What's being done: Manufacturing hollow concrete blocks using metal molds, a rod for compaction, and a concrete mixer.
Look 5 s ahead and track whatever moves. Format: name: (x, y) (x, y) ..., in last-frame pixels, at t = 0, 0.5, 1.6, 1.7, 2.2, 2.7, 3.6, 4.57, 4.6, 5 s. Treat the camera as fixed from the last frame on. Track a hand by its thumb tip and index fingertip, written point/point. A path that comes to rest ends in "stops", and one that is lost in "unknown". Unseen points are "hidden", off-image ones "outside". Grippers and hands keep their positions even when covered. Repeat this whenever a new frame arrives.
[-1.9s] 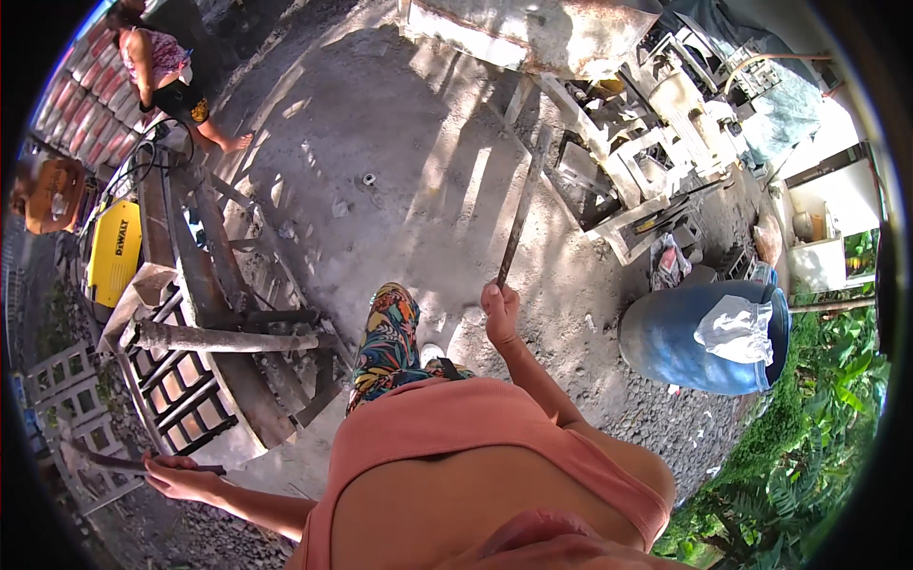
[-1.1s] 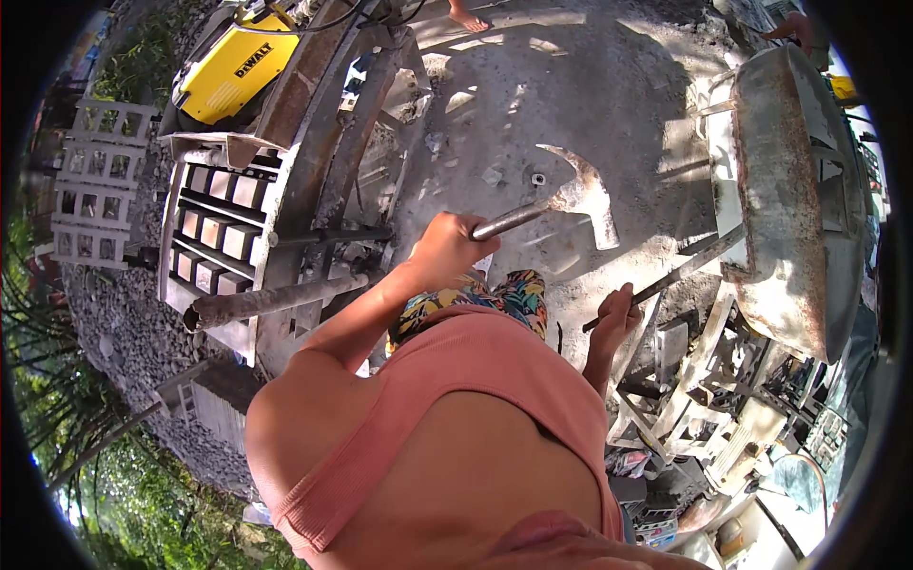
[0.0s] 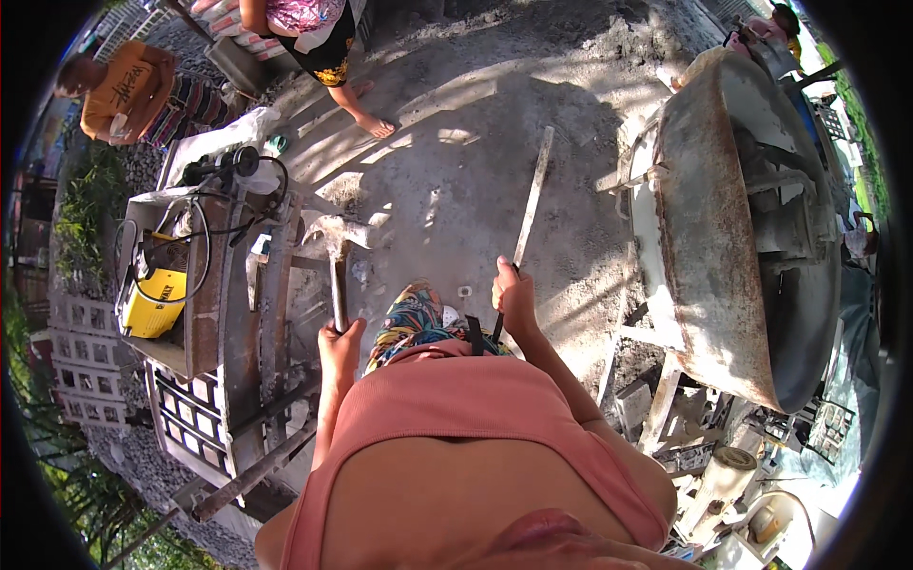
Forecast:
metal claw hammer: (338, 274) (449, 147) (486, 178) (486, 177) (525, 213) (560, 249) (544, 236) (594, 310) (596, 312) (566, 319)
long flat metal rod: (525, 231) (615, 222) (696, 278) (700, 285) (699, 290) (732, 432) (727, 395) (645, 483) stops
left hand: (358, 321)/(351, 334) (444, 183)/(430, 195) (434, 105)/(428, 100) (431, 104)/(424, 100) (467, 135)/(457, 128) (540, 246)/(530, 239) (520, 240)/(516, 233) (578, 330)/(571, 335) (582, 330)/(575, 335) (549, 351)/(540, 342)
right hand: (501, 257)/(511, 285) (596, 221)/(588, 240) (681, 268)/(665, 269) (684, 267)/(666, 269) (688, 302)/(671, 303) (728, 430)/(726, 416) (729, 402)/(727, 388) (653, 480)/(639, 484) stops

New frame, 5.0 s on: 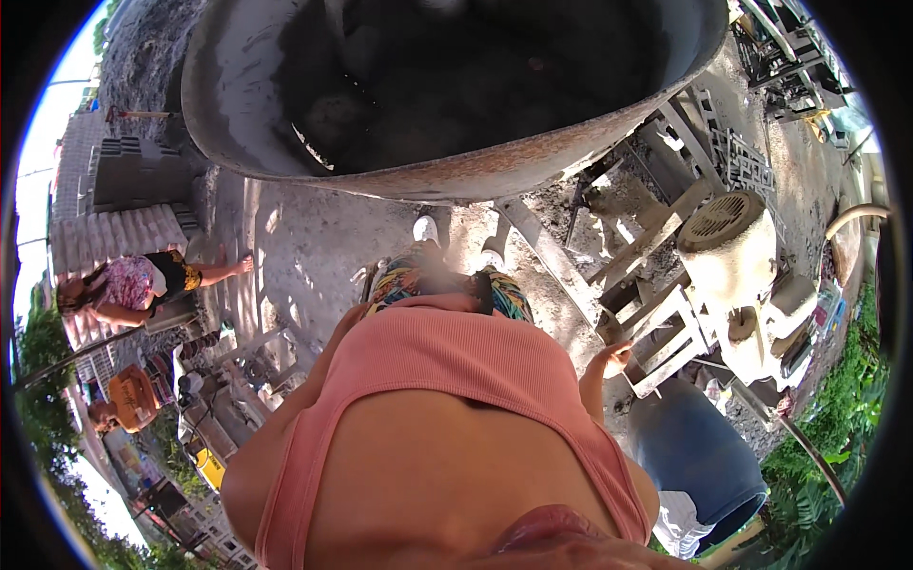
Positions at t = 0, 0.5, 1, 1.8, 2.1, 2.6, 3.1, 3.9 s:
metal claw hammer: (369, 282) (371, 277) (371, 268) hidden hidden hidden (387, 288) (371, 329)
left hand: (373, 319)/(366, 318) (373, 311)/(368, 315) (364, 316)/(357, 318) (353, 309)/(345, 309) (354, 316)/(346, 316) (372, 312)/(364, 312) (389, 313)/(381, 313) (385, 341)/(382, 343)
right hand: (633, 339)/(618, 347) (630, 342)/(617, 352) (621, 350)/(622, 364) (616, 345)/(616, 351) (619, 349)/(613, 354) (646, 351)/(639, 347) (661, 465)/(695, 438) outside

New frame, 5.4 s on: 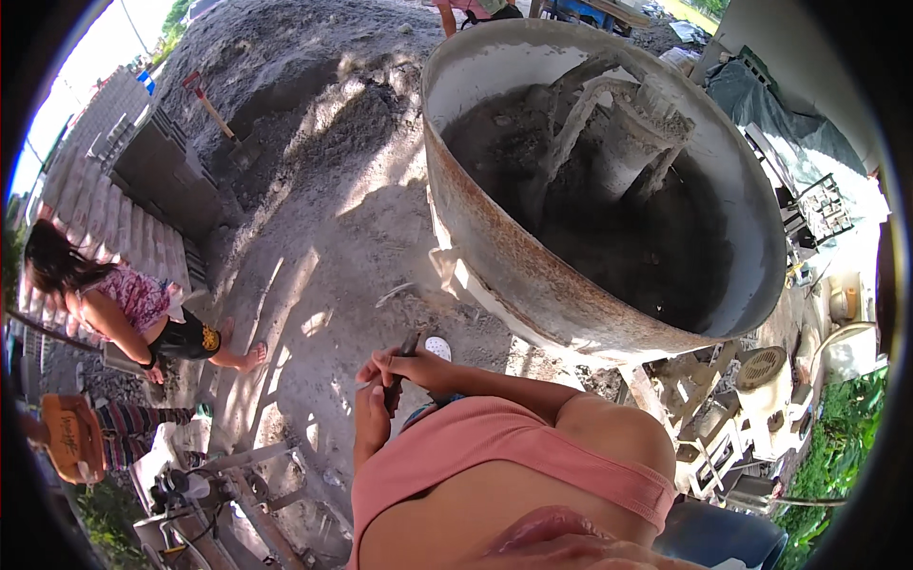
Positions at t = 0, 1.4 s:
metal claw hammer: (399, 368) (396, 289)
left hand: (372, 386)/(398, 383) (337, 303)/(337, 312)
right hand: (378, 359)/(392, 386) (386, 307)/(398, 322)

